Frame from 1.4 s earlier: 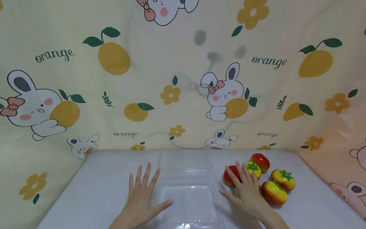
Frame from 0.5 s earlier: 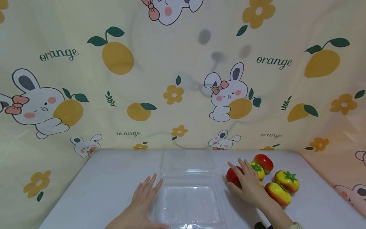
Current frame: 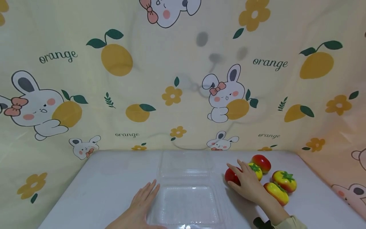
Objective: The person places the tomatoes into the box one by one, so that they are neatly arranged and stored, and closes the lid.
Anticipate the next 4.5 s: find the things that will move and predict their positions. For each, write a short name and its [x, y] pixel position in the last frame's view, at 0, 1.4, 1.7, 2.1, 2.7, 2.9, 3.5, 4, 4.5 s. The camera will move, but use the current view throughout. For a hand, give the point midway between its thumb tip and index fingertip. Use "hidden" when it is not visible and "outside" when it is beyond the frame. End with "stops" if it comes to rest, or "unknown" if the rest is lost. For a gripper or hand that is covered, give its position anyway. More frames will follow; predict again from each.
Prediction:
red and yellow tomato: [233, 177] [232, 177] [232, 175] [232, 173] [230, 171] [229, 170] [224, 169] [219, 169] [214, 170]
right hand: [231, 175] [230, 178] [231, 175] [231, 173] [230, 171] [229, 169] [226, 168] [221, 168] [216, 168]

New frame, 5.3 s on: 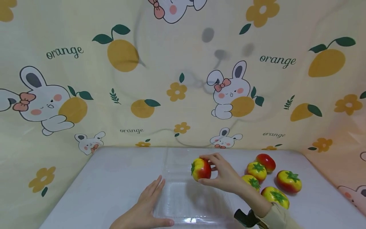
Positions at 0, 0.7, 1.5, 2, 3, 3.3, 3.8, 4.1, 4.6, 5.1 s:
red and yellow tomato: [201, 170] [188, 174] [178, 179] [177, 182] [175, 186] stops
right hand: [202, 169] [189, 174] [179, 178] [178, 182] [180, 179] [182, 177] [186, 174] [190, 174] [198, 175] [209, 175]

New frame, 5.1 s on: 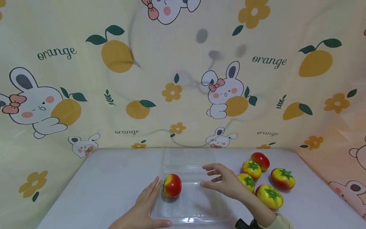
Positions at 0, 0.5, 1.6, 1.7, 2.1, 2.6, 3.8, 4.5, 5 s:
red and yellow tomato: [245, 184] [245, 184] [245, 184] [245, 184] [244, 184] [242, 183] [235, 179] [235, 173] [234, 169]
right hand: [205, 175] [215, 175] [233, 174] [235, 174] [240, 175] [242, 178] [235, 176] [236, 170] [234, 166]

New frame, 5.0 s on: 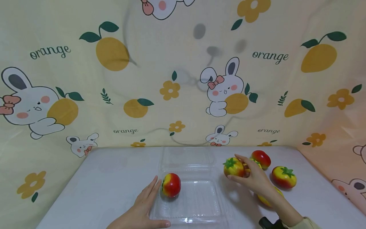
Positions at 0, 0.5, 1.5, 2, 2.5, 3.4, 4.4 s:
red and yellow tomato: [234, 169] [229, 166] [215, 169] [209, 174] [202, 178] [194, 182] [191, 184]
right hand: [234, 165] [230, 163] [215, 166] [210, 170] [203, 176] [194, 181] [193, 181]

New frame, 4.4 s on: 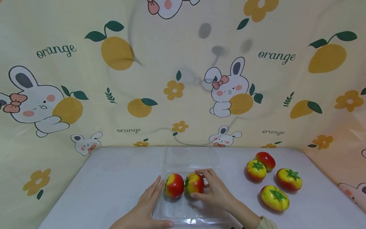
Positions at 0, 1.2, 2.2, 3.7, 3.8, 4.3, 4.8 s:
right hand: [196, 182] [198, 183] [216, 176] [244, 174] [245, 175] [255, 182] [261, 188]

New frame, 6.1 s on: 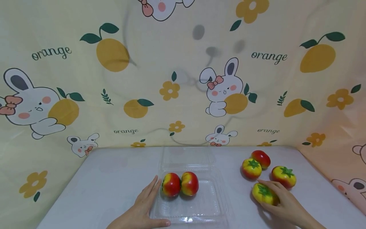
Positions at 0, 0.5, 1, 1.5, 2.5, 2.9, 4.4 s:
red and yellow tomato: [265, 195] [259, 190] [253, 184] [248, 179] [230, 175] [224, 174] [211, 177]
right hand: [261, 192] [258, 188] [252, 182] [246, 177] [232, 173] [227, 173] [213, 176]

